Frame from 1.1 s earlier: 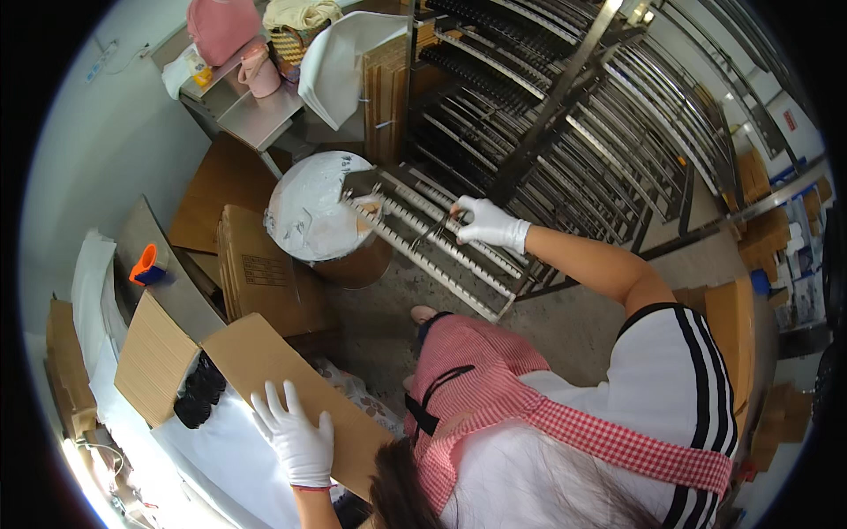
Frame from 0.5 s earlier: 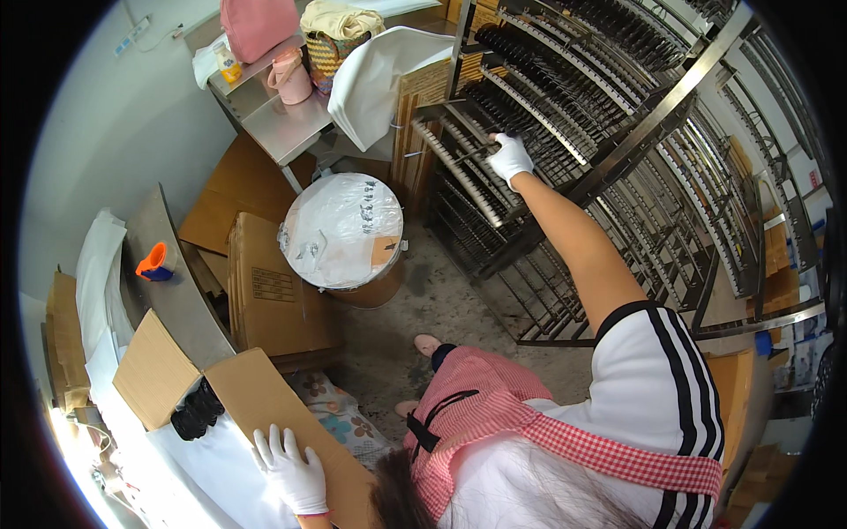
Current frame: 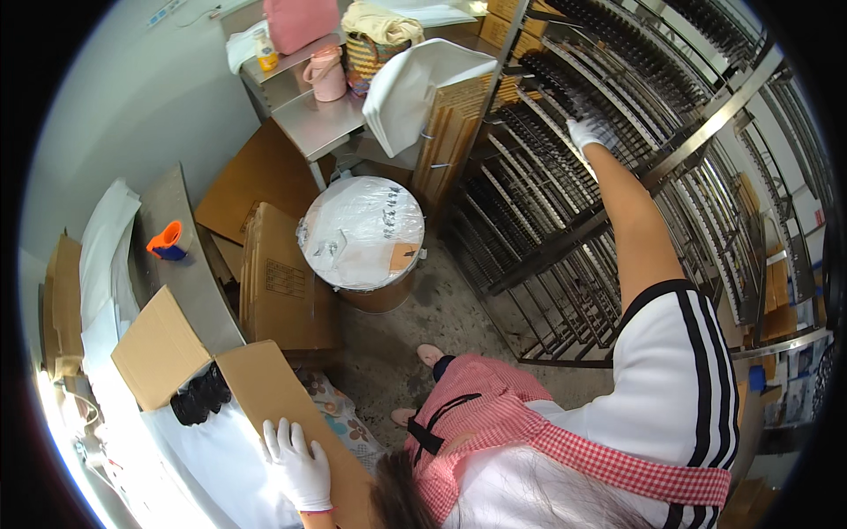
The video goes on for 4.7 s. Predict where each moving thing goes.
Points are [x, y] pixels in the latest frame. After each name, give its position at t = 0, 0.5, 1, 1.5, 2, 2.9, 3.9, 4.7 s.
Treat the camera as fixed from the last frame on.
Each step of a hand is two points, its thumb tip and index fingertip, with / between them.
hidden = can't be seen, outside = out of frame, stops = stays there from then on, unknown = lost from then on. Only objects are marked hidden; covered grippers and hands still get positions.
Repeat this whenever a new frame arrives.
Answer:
metal rack with rows of dark lenses: [589, 106] [423, 261] outside hidden hidden outside outside outside
left hand: [308, 447]/[295, 430] [311, 474]/[289, 456] unknown
right hand: [561, 116]/[589, 116] [447, 190]/[462, 209] outside unknown

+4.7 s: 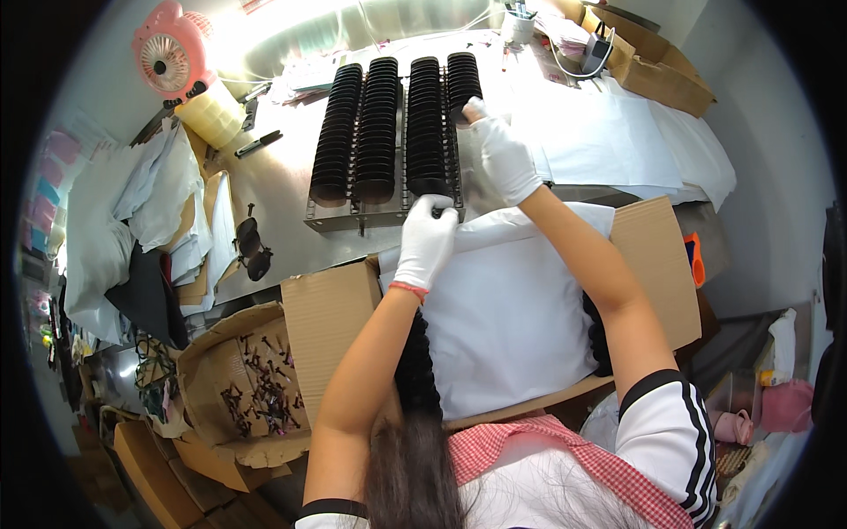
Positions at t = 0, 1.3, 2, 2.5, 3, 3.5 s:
stack of dark lenses: [438, 212] [434, 225] [421, 229] [428, 227] [431, 221] [421, 250]
left hand: [451, 209]/[449, 202] [447, 227]/[443, 218] [435, 229]/[427, 215] [438, 237]/[442, 228] [396, 194]/[407, 177] [416, 246]/[411, 220]
right hand: [477, 130]/[467, 107] [463, 120]/[448, 99] [462, 92]/[474, 73] [454, 115]/[448, 89] [431, 213]/[413, 172] [447, 78]/[448, 66]

